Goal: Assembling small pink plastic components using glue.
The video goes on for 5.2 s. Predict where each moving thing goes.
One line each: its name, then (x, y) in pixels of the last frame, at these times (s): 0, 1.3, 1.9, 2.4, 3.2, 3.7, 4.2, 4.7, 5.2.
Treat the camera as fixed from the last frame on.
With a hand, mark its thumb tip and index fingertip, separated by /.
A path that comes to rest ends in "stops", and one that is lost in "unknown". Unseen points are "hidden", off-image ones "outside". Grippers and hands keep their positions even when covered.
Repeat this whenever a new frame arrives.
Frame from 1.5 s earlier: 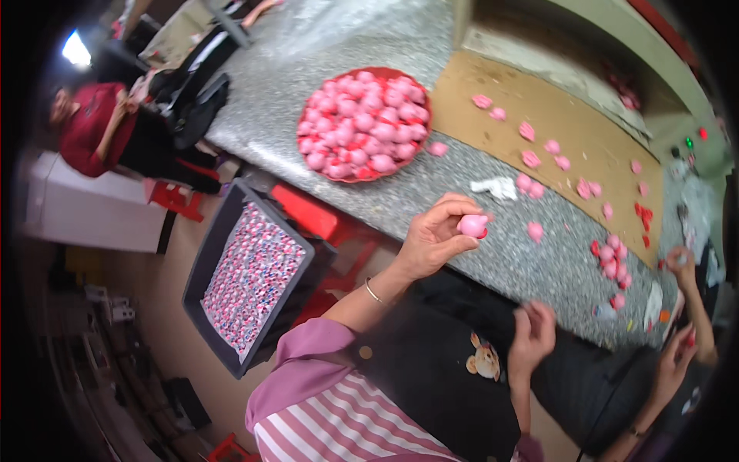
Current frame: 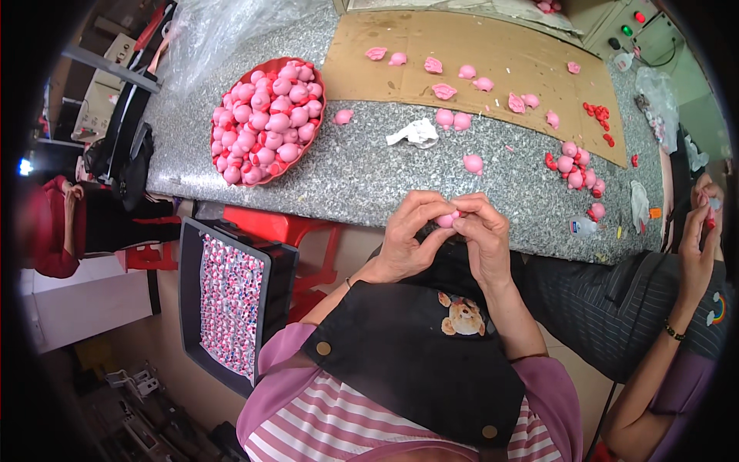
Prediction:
pink plastic half shell: (443, 91) (449, 95) (456, 170) (466, 183) (478, 189) (463, 188) (458, 186) (464, 187) (472, 197)
small red plastic piece: (551, 162) (551, 162) (551, 162) (551, 162) (551, 162) (539, 178) (527, 195) (514, 212) (494, 210)
left hand: (451, 228)/(453, 210) (443, 88)/(439, 81) (451, 163)/(454, 156) (464, 182)/(468, 171) (475, 192)/(481, 175) (462, 191)/(466, 177) (457, 188)/(459, 177) (460, 189)/(462, 177) (469, 200)/(472, 190)
right hand: (458, 221)/(454, 206) (526, 248)/(533, 238) (524, 205)/(528, 193) (565, 250)/(588, 245) (551, 183)/(552, 168) (546, 181)/(546, 173) (516, 211)/(509, 194) (520, 222)/(516, 204) (492, 218)/(497, 198)

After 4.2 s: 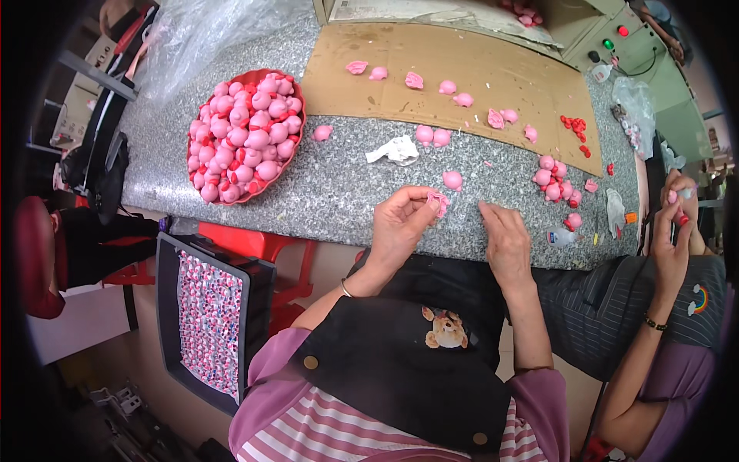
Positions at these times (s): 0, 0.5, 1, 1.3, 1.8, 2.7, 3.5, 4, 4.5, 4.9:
small clear glue bottle: (561, 237) (561, 237) (561, 237) (561, 237) (561, 237) (561, 237) (561, 237) (561, 237) (561, 236) (530, 248)
pink plastic half shell: (438, 202) (442, 203) (450, 213) (460, 219) (464, 221) (460, 222) (475, 223) (488, 231) (476, 223) (459, 213)
small red plastic piece: (505, 207) (492, 224) (474, 224) (471, 223) (473, 223) (471, 222) (485, 228) (489, 242) (472, 232) (450, 220)
left hand: (436, 204)/(438, 193) (439, 204)/(440, 193) (448, 215)/(451, 205) (458, 224)/(460, 212) (461, 227)/(465, 218) (459, 225)/(460, 221) (472, 230)/(478, 224) (488, 251)/(500, 220) (469, 239)/(474, 210) (447, 221)/(460, 200)
right hand: (493, 223)/(487, 207) (498, 233)/(494, 216) (471, 232)/(476, 212) (468, 231)/(473, 211) (469, 228)/(471, 213) (464, 230)/(465, 215) (476, 234)/(477, 219) (498, 235)/(490, 225) (548, 239)/(568, 226) (509, 253)/(531, 233)

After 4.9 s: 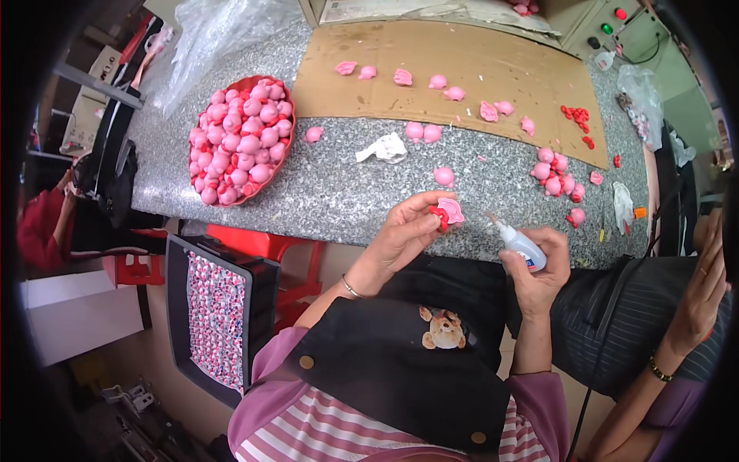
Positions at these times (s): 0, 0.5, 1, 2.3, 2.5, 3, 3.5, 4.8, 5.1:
small clear glue bottle: (521, 246) (506, 243) (498, 242) stops
right hand: (503, 251)/(526, 230) (494, 249)/(512, 230) (484, 248)/(500, 231) stops

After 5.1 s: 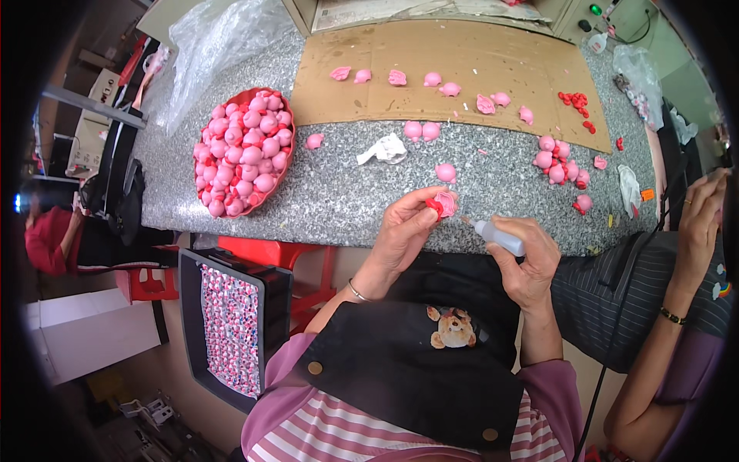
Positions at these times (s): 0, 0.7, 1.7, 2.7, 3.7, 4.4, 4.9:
pink plastic half shell: (446, 203) hidden (444, 204) (450, 217) (447, 224) (441, 222) (441, 219)

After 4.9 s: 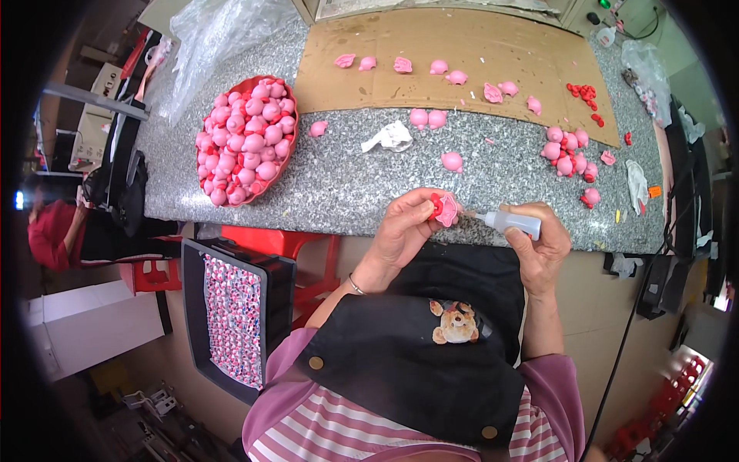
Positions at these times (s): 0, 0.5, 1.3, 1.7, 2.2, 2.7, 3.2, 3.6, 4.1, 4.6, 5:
small clear glue bottle: (512, 223) (509, 228) (518, 221) (515, 223) (515, 224) (516, 224) (505, 234) (555, 228) (600, 220) (601, 214) (602, 206)
pink plastic half shell: (447, 209) (449, 205) (446, 198) (447, 199) (448, 199) (448, 196) (445, 196) (450, 195) (447, 175) (463, 163) (461, 164)
small red plastic piece: (435, 207) (436, 202) (441, 211) (444, 212) (445, 212) (446, 210) (444, 210) (447, 208) (446, 187) (461, 177) (455, 178)
left hand: (427, 205)/(447, 194) (427, 202)/(447, 190) (439, 220)/(440, 183) (441, 222)/(440, 186) (444, 224)/(441, 187) (444, 223)/(440, 187) (443, 223)/(438, 187) (445, 219)/(440, 182) (441, 201)/(437, 163) (456, 195)/(452, 152) (451, 195)/(450, 154)
right hand: (505, 228)/(512, 211) (502, 232)/(509, 214) (514, 224)/(520, 209) (510, 226)/(517, 210) (509, 230)/(517, 213) (507, 230)/(518, 213) (496, 240)/(507, 221) (549, 243)/(561, 222) (591, 225)/(608, 219) (586, 116)/(586, 107) (571, 96)/(575, 93)

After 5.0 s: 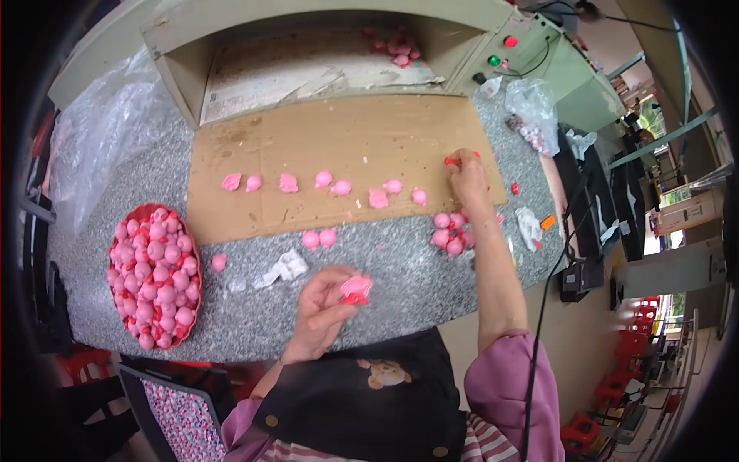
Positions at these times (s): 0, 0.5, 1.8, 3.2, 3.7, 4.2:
pink plastic half shell: (357, 285) (344, 288) (359, 286) (337, 288) (354, 290) (366, 302)
small red plastic piece: (354, 299) (344, 301) (357, 299) (329, 299) (351, 300) (365, 311)
pink plastic half shell: (378, 199) (378, 199) (376, 199) (383, 284) (375, 305) (376, 308)
small red plastic piece: (450, 162) (444, 171) (454, 195) stops
left hand: (355, 313)/(345, 279) (345, 315)/(335, 281) (356, 312)/(352, 279) (325, 303)/(331, 274) (348, 305)/(347, 280) (364, 315)/(363, 293)
right hand: (453, 164)/(456, 160) (447, 171)/(448, 164) (379, 212)/(376, 192) (391, 288)/(385, 276) (376, 311)/(376, 292) (376, 315)/(378, 296)

